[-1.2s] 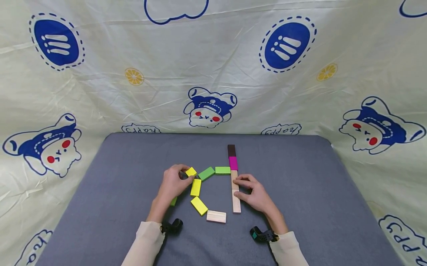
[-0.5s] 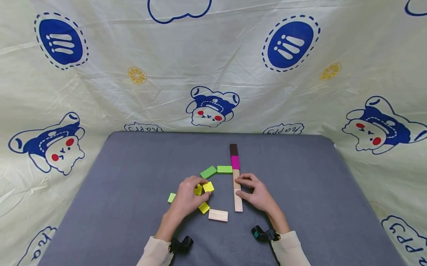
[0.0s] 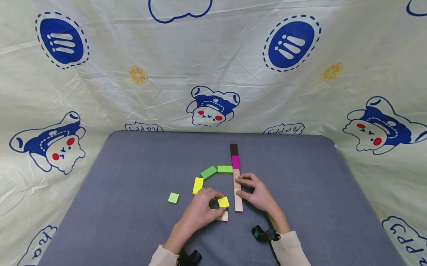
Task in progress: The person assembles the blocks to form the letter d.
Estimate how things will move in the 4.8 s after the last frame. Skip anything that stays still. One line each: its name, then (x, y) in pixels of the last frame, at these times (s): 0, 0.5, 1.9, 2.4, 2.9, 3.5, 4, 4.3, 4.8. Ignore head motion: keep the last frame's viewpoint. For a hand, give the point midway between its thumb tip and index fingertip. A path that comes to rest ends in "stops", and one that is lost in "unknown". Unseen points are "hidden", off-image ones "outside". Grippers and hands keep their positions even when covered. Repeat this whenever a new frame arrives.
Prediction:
small yellow cube block: (223, 202) (232, 212) (235, 218) stops
small light green cube block: (173, 198) (173, 198) (173, 198) (173, 198) (174, 198) (173, 198) (174, 197) (179, 195) (201, 199)
left hand: (232, 202) (239, 212) (230, 204) (191, 190) (183, 194) (183, 198) (182, 197) (187, 194) (209, 200)

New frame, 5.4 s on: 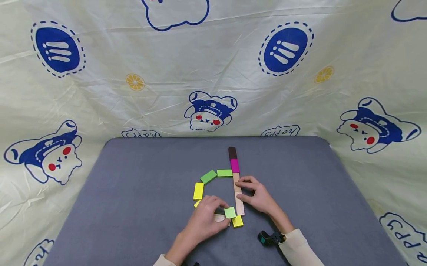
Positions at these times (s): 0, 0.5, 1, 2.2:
small light green cube block: (230, 213) (245, 218) stops
left hand: (236, 212) (252, 219) stops

